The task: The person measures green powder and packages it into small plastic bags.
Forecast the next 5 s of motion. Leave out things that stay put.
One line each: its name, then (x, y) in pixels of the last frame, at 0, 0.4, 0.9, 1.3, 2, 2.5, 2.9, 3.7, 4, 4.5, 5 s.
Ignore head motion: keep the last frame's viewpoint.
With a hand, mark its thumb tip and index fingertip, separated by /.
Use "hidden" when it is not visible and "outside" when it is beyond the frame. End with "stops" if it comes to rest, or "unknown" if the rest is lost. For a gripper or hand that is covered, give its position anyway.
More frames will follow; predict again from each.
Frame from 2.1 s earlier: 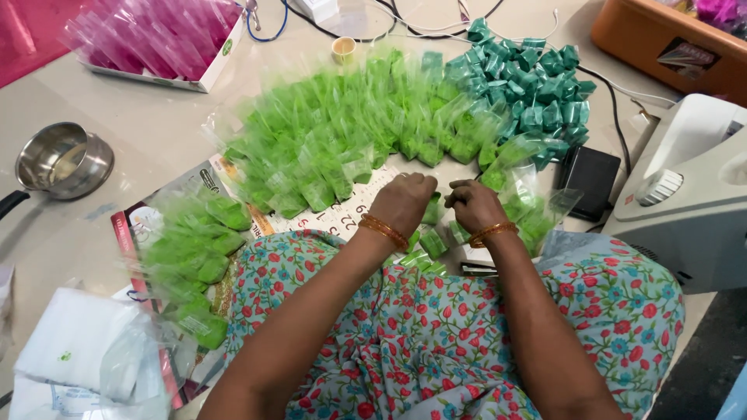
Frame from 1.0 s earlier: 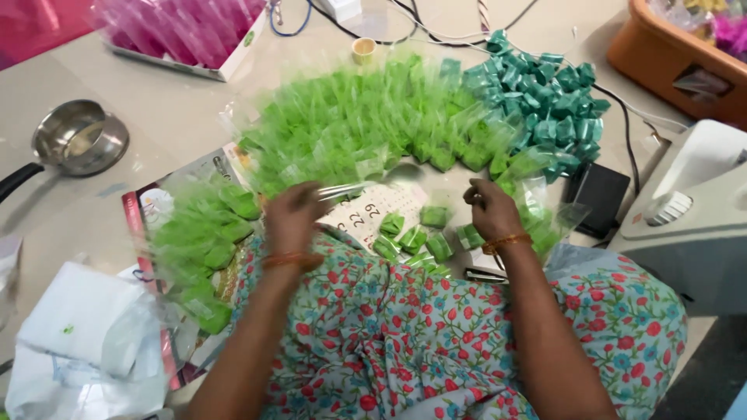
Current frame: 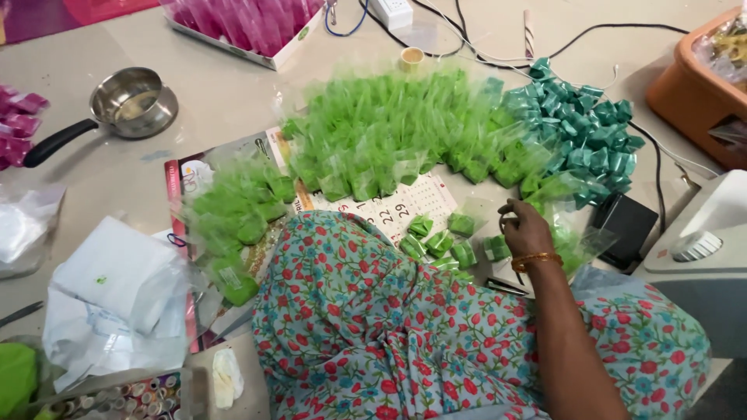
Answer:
small bag of green powder: (461, 224) (461, 224) (468, 224) (472, 219) (466, 213) (460, 210) (463, 204) (460, 213) (466, 217) stops
right hand: (510, 222)/(506, 205) (502, 227)/(502, 220) (483, 221)/(489, 212) (488, 200)/(491, 198) (502, 185)/(494, 182) (483, 204)/(487, 195) (482, 200)/(485, 195) (473, 215)/(478, 203) (472, 204)/(476, 202) (486, 188)/(489, 185) (479, 196)/(481, 192)

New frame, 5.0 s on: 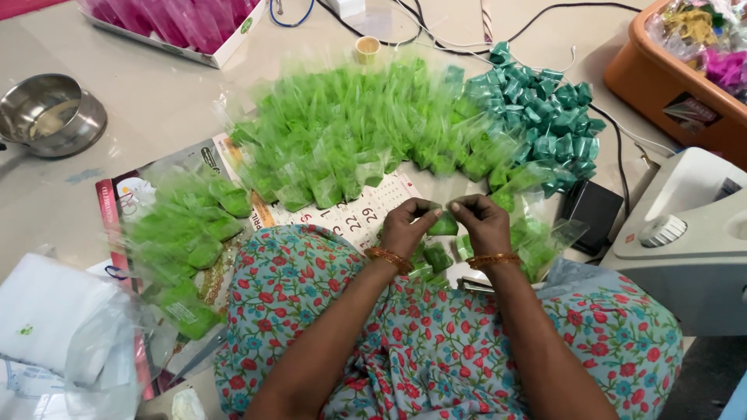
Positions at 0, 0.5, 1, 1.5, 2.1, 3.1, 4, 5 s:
small bag of green powder: (442, 223) (442, 225) (440, 235) (447, 236) (438, 233) (438, 229) (412, 218) (426, 246)
metal stapler: (475, 285) (475, 285) (475, 285) (475, 285) (475, 285) (475, 285) (474, 285) (450, 240)
left hand: (438, 214)/(436, 210) (439, 213)/(433, 210) (436, 216)/(431, 218) (427, 207)/(432, 202) (430, 211)/(428, 208) (426, 215)/(427, 209) (404, 210)/(402, 206) (424, 238)/(426, 233)
right hand: (455, 208)/(456, 203) (451, 213)/(450, 212) (447, 218)/(448, 218) (458, 215)/(451, 207) (450, 216)/(450, 203) (452, 217)/(452, 211) (477, 295)/(479, 268) (437, 253)/(443, 214)

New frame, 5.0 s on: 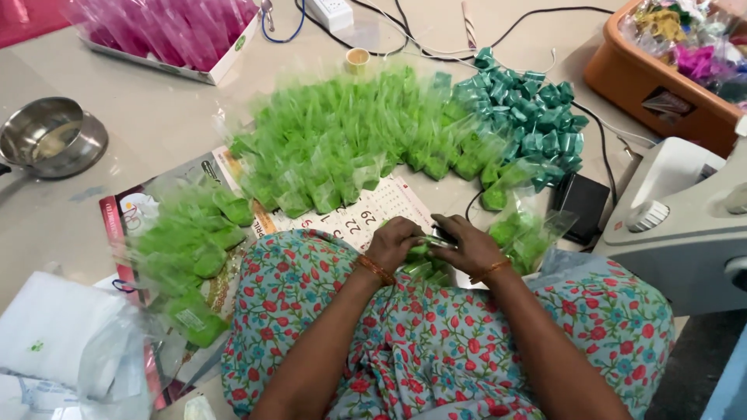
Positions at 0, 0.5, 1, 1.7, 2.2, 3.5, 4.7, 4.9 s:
small bag of green powder: (420, 247) (419, 249) (391, 227) (392, 231) (398, 234) hidden hidden hidden
small bag of green powder: (435, 167) (435, 167) (435, 167) (435, 167) (435, 167) (402, 222) (423, 250) (435, 257)
metal stapler: (442, 239) (433, 239) (474, 251) (471, 281) stops
left hand: (418, 239)/(420, 235) (418, 242)/(420, 234) (391, 223)/(385, 219) (386, 224)/(382, 207) (389, 221)/(384, 222) (417, 234)/(412, 195) (426, 225)/(437, 218) (440, 237)/(448, 230)
right hand: (431, 253)/(435, 215) (429, 251)/(428, 228) (462, 262)/(474, 238) (466, 250)/(462, 233) (457, 210)/(452, 201) (445, 213)/(449, 205) (463, 221)/(459, 214) (457, 222)/(456, 214)

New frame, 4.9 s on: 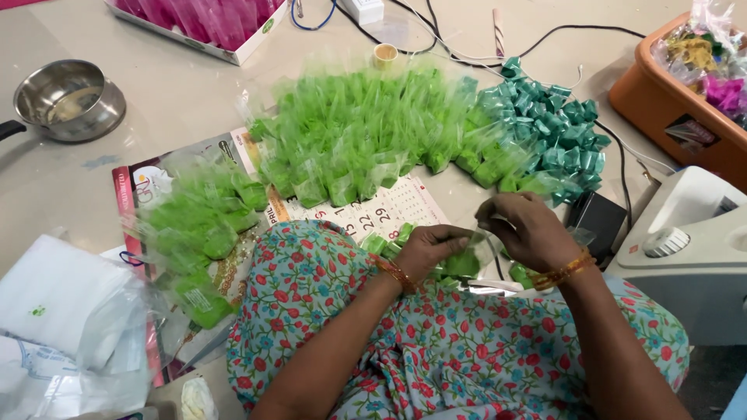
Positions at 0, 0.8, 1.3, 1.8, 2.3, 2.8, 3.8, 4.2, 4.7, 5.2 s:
small bag of green powder: (461, 260) (448, 240) (441, 236) (450, 221) (441, 218) (437, 221) (446, 223) (449, 219) (444, 216) (443, 215)
left hand: (463, 240)/(471, 234) (441, 215)/(444, 213) (442, 217)/(450, 216) (450, 218)/(444, 209) (434, 213)/(432, 208) (430, 215)/(428, 209) (440, 197)/(440, 197) (435, 192)/(440, 188) (438, 196)/(435, 196) (436, 199)/(433, 189)
right hand: (487, 227)/(486, 218) (467, 223)/(483, 213) (468, 225)/(474, 220) (457, 214)/(466, 207) (450, 219)/(456, 213) (449, 221)/(455, 215) (457, 200)/(459, 189) (463, 203)/(457, 197) (458, 200)/(458, 189) (462, 203)/(458, 199)

